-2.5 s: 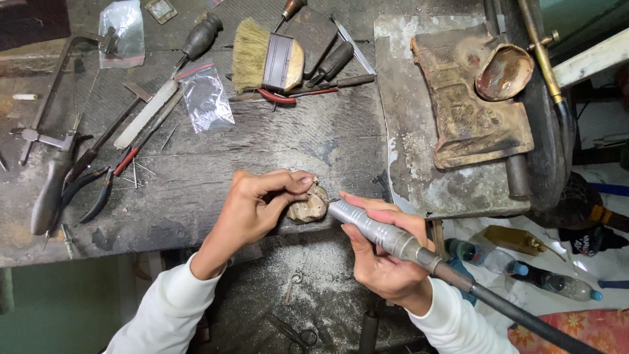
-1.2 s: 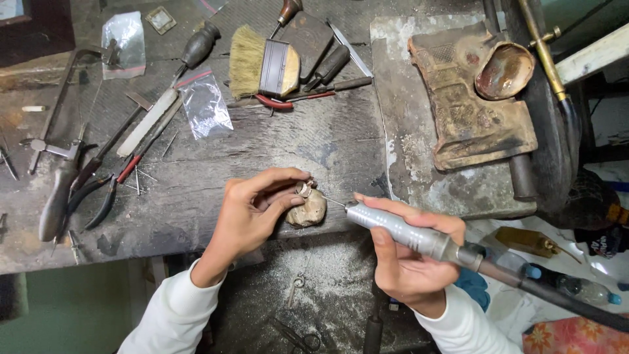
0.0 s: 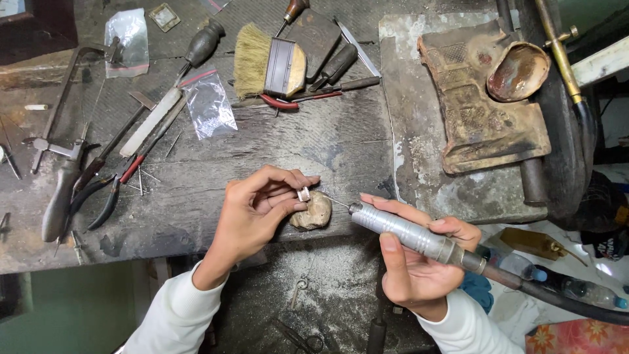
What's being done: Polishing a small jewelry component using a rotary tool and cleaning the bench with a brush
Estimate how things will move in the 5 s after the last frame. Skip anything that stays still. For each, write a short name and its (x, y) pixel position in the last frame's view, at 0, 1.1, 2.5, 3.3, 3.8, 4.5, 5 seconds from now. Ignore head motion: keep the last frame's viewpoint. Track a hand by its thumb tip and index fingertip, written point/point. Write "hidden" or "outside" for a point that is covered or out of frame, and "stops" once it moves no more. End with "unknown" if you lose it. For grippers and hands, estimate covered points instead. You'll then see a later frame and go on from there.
silver rotary tool handpiece: (411, 234) (410, 235) (397, 235) (382, 247) (386, 241) (387, 238) (402, 237)
small silver ring: (304, 195) (303, 194) (319, 191) stops
left hand: (302, 201)/(296, 190) (303, 202)/(294, 191) (306, 200)/(307, 203) stops
right hand: (389, 237)/(432, 233) (388, 237)/(432, 233) (373, 234)/(409, 233) (345, 236)/(364, 228) (348, 230)/(369, 224) (348, 228)/(369, 222) (368, 232)/(396, 227)

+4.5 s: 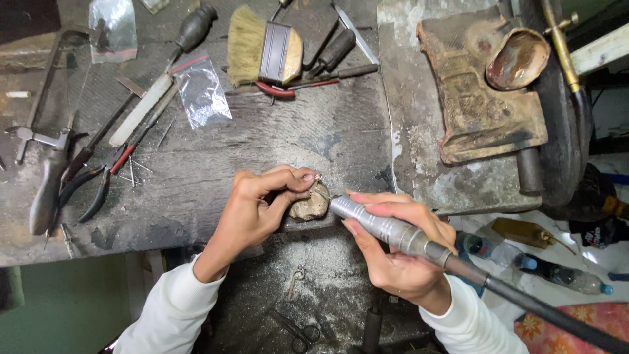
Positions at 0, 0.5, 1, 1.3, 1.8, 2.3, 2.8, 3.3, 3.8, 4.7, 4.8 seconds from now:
silver rotary tool handpiece: (388, 228) (403, 228) (393, 228) (386, 234) (389, 232) (406, 231) (408, 226) (404, 225) (403, 220) (390, 228) (390, 226)
left hand: (302, 187)/(307, 192) (304, 189)/(303, 192) (305, 188)/(305, 195) (304, 188)/(310, 193) (302, 188)/(311, 191) (309, 191)/(307, 186) (306, 191)/(307, 173) (305, 191)/(303, 173) (306, 189)/(314, 171) (306, 187)/(307, 192) (306, 187)/(307, 192)
right hand: (348, 219)/(370, 212) (369, 223)/(398, 218) (359, 225)/(389, 219) (346, 229)/(370, 219) (346, 222)/(366, 211) (370, 226)/(403, 218) (376, 226)/(417, 221) (376, 224)/(413, 217) (378, 220)/(418, 212) (351, 224)/(381, 216) (350, 219)/(378, 212)

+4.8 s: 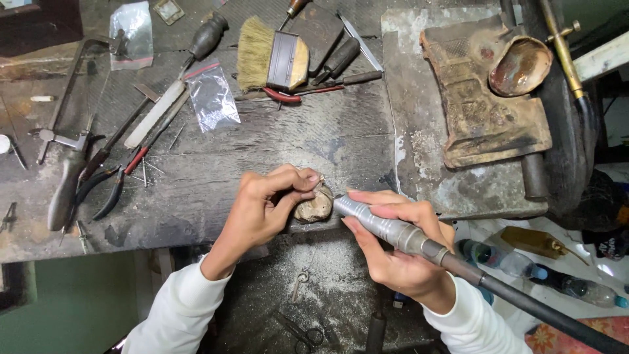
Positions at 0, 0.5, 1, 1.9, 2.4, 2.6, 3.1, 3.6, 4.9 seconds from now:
silver rotary tool handpiece: (388, 228) (387, 232) (421, 234) (416, 232) (403, 235) (402, 239) (391, 249) (405, 236) (400, 227)
small silver ring: (318, 179) (318, 178) (319, 179) (270, 183) (270, 183) (270, 183) (270, 183) (270, 183) (318, 184)
flat pale grey file: (155, 114) (155, 114) (155, 114) (155, 114) (155, 114) (169, 126) (291, 215) (157, 121) (141, 127)
left hand: (307, 190)/(308, 194) (307, 187)/(310, 193) (310, 190)/(307, 190) (234, 190)/(222, 174) (147, 131)/(127, 128) (154, 156)/(159, 150) (285, 233)/(289, 240) (140, 144)/(134, 139) (311, 190)/(313, 192)
right hand: (349, 221)/(376, 214) (344, 223)/(370, 214) (386, 227)/(437, 228) (387, 230)/(431, 225) (378, 236)/(418, 228) (374, 240)/(416, 232) (369, 260)/(403, 238) (383, 242)/(418, 228) (376, 225)/(407, 223)

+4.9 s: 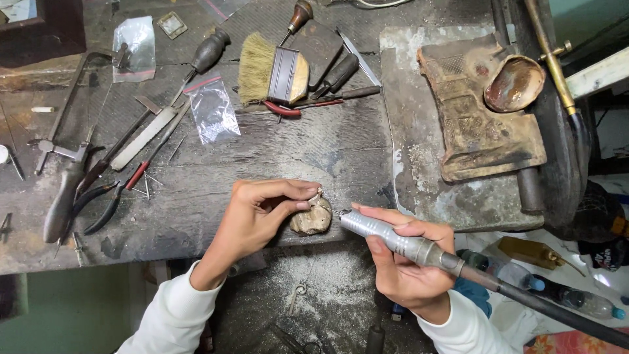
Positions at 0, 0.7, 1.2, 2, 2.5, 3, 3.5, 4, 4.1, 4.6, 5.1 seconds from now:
silver rotary tool handpiece: (396, 239) (392, 237) (387, 240) (388, 240) (387, 241) (418, 236) (399, 246) (387, 250) stops
right hand: (372, 237)/(402, 235) (368, 237)/(398, 233) (352, 235)/(380, 228) (349, 236)/(376, 224) (346, 236)/(370, 222) (393, 234)/(441, 238) (374, 250)/(400, 240) (359, 249)/(384, 238) (351, 247)/(374, 241) (348, 240)/(367, 233) (347, 237)/(365, 230)

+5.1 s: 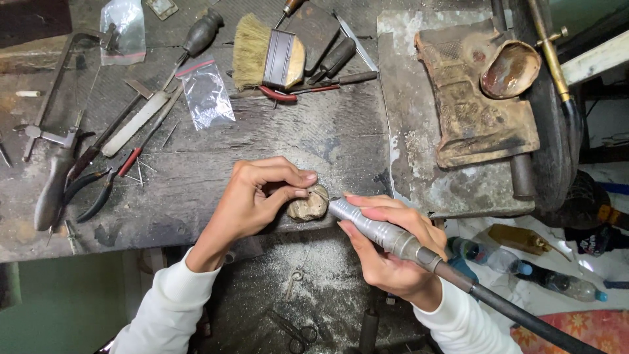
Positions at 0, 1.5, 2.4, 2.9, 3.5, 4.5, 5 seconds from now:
silver rotary tool handpiece: (381, 232) (384, 233) (382, 228) (382, 226) (400, 223) (410, 213) (477, 137)
small silver ring: (311, 189) (312, 188) (311, 188) (312, 187) (309, 186) (289, 169) (290, 176)
left hand: (309, 189)/(307, 193) (309, 192)/(312, 184) (308, 190)/(311, 185) (308, 189)/(311, 184) (303, 188)/(309, 180) (281, 170)/(286, 165) (293, 194)/(279, 159)
right hand: (344, 221)/(363, 214) (359, 235)/(385, 226) (339, 221)/(361, 212) (339, 220)/(361, 210) (375, 223)/(419, 217) (390, 216)/(430, 211) (479, 142)/(486, 127)

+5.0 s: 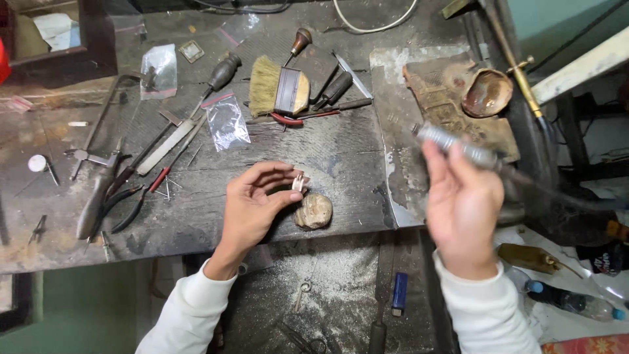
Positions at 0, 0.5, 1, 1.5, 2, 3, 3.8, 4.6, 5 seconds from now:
silver rotary tool handpiece: (460, 148) (445, 100) (456, 112) stops
small silver ring: (299, 183) (268, 240) (291, 280) (286, 277) (296, 279) (276, 293) hidden hidden hidden
wide bristle brush: (279, 89) (279, 89) (280, 90) (299, 138) (328, 288) (349, 116) (351, 136) (310, 143) (316, 171)
thin red-handled needle file: (314, 115) (314, 115) (314, 115) (314, 115) (314, 115) (314, 115) (314, 115) (246, 123) (241, 136)
left hand: (301, 198)/(289, 169) (273, 247)/(257, 214) (301, 291)/(296, 276) (288, 271)/(276, 245) (307, 287)/(300, 277) (284, 297)/(277, 296) (287, 217)/(288, 194) (248, 134)/(253, 129) (231, 188)/(232, 162)
right hand: (456, 149)/(459, 136) (474, 116)/(469, 110) (272, 119)/(282, 68) (305, 153)/(303, 116) (343, 297)/(343, 277) (355, 124)/(348, 115) (377, 139)/(359, 141) (339, 151)/(303, 154) (345, 169)/(317, 183)

